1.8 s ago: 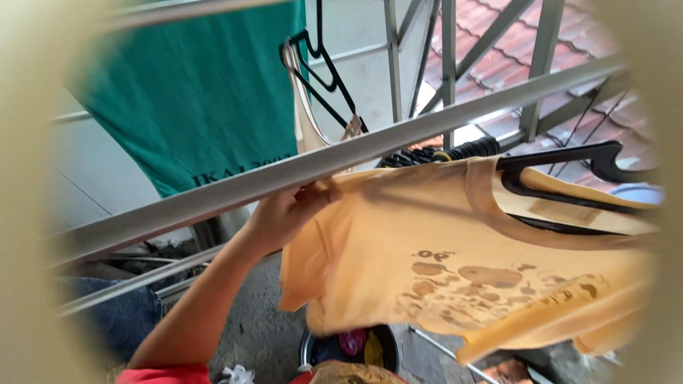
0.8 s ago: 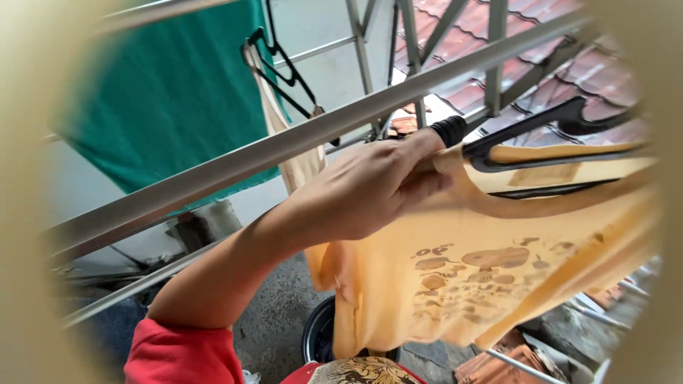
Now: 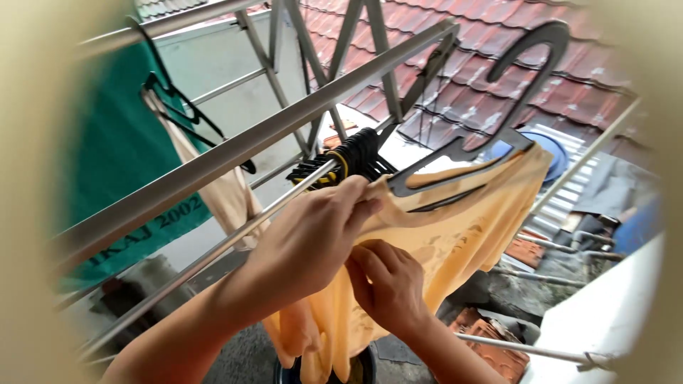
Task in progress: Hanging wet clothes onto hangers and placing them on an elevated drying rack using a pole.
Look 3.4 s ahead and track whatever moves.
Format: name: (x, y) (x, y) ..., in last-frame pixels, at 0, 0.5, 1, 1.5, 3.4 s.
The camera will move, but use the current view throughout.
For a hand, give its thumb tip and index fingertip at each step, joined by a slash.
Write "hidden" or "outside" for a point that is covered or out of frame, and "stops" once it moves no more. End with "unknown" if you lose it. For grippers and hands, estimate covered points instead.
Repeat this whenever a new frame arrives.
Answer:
pale orange printed T-shirt: (432, 245) (413, 243) (410, 257) (411, 256) outside
black plastic hanger: (475, 153) (445, 150) (404, 207) (407, 207) (169, 293)
left hand: (378, 208)/(356, 209) (350, 212)/(336, 210) (343, 244)/(335, 236) (353, 246)/(343, 238) outside
right hand: (351, 261)/(356, 257) (397, 282)/(398, 277) (403, 303)/(399, 315) (495, 349)/(515, 364) unknown

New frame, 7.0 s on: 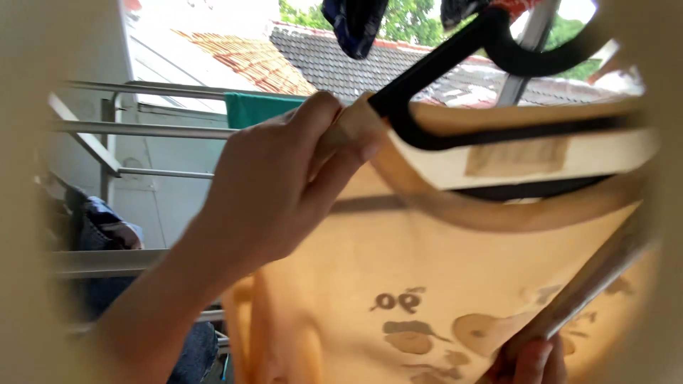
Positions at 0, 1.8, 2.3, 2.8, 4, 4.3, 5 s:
pale orange printed T-shirt: (448, 272) (357, 168) (324, 134) (366, 111) (349, 40) outside (322, 24)
long metal pole: hidden (430, 153) (346, 129) (265, 165) (262, 188) (257, 198) (250, 218)

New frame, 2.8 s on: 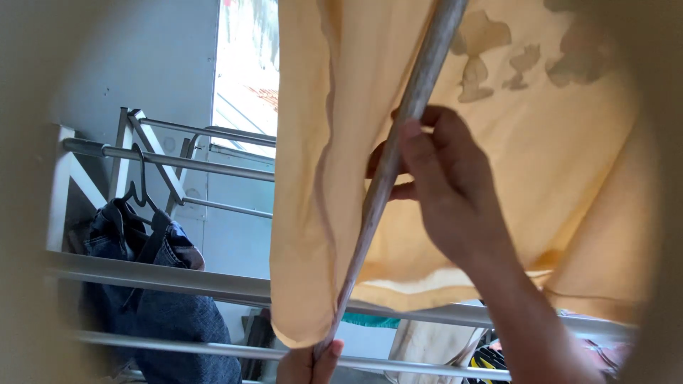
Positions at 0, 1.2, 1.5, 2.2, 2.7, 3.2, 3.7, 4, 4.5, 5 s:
pale orange printed T-shirt: (459, 149) (468, 90) (456, 62) (435, 82) (358, 90) (362, 75) (331, 92) (273, 98) (244, 97) (244, 97)
long metal pole: (384, 176) (365, 202) (355, 212) (340, 231) (343, 230) (353, 216) (346, 212) (344, 208) (342, 211) (325, 209)
right hand: (411, 127)/(399, 122) (371, 114)/(371, 128) (364, 94)/(366, 108) (341, 69)/(347, 84) (341, 82)/(348, 97) (350, 100)/(359, 115) (340, 108)/(346, 123) (330, 117)/(336, 131) (323, 139)/(322, 147) (298, 142)/(291, 135)

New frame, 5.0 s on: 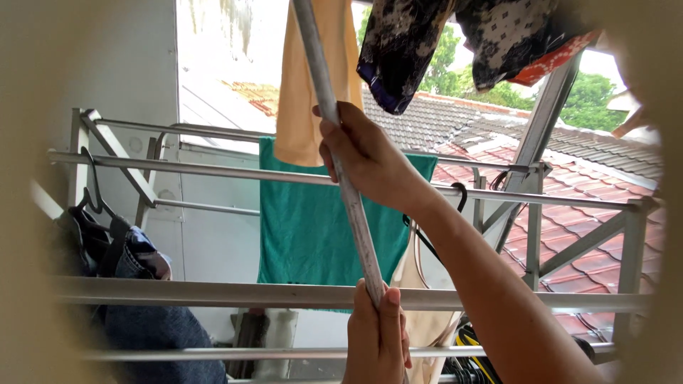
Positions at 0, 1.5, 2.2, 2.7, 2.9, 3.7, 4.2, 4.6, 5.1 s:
long metal pole: (350, 192) outside outside outside outside outside outside outside outside
left hand: (390, 287)/(393, 301) outside outside outside outside outside outside outside outside
right hand: (329, 126)/(315, 117) outside outside outside outside outside outside outside outside

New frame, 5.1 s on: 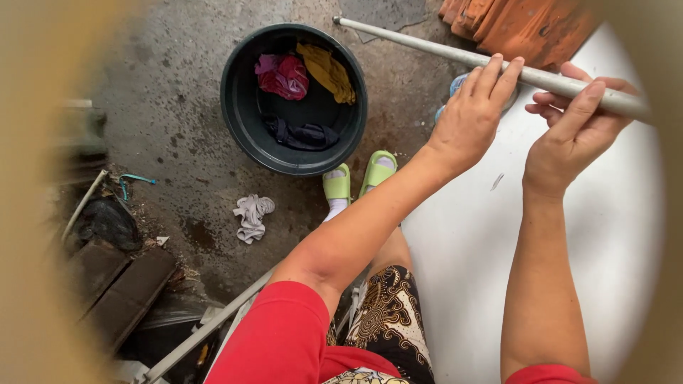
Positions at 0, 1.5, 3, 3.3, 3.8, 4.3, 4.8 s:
long metal pole: (496, 68) hidden (542, 147) stops
small mustard yellow garment: (327, 73) (327, 73) (335, 204) (325, 214) (327, 247) (360, 224) (331, 211)
left hand: (492, 102)/(515, 56) (314, 148)/(312, 124) (336, 223)/(328, 212) (348, 240)/(332, 221) (326, 243)/(321, 234) (284, 221)/(283, 211) (253, 255)/(229, 228)
right hand: (596, 92)/(593, 83) (324, 153)/(324, 142) (333, 216)/(337, 209) (346, 236)/(344, 228) (359, 293)/(354, 289) (450, 313)/(472, 319) (455, 269)/(476, 267)

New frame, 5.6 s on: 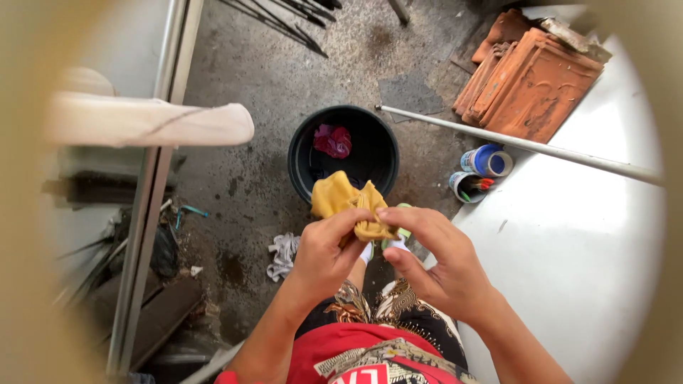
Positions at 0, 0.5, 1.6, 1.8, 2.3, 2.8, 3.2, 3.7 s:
small mustard yellow garment: (352, 205) (358, 176) (321, 128) (319, 129) (323, 122) (340, 135) (343, 133) (346, 167)
dark brown plastic hanger: hidden hidden outside outside (209, 18) (181, 10) (267, 49) (337, 130)
left hand: (369, 236)/(369, 217) (355, 198)/(355, 182) (332, 144)/(329, 131) (330, 144)/(327, 133) (330, 141)/(326, 128) (346, 154)/(341, 141) (350, 153)/(343, 138) (341, 150)/(344, 157)
right hand: (386, 254)/(385, 216) (386, 143)/(397, 121) outside outside (348, 50)/(343, 25) (340, 57)/(327, 25) (426, 88)/(428, 69) (487, 164)/(487, 147)

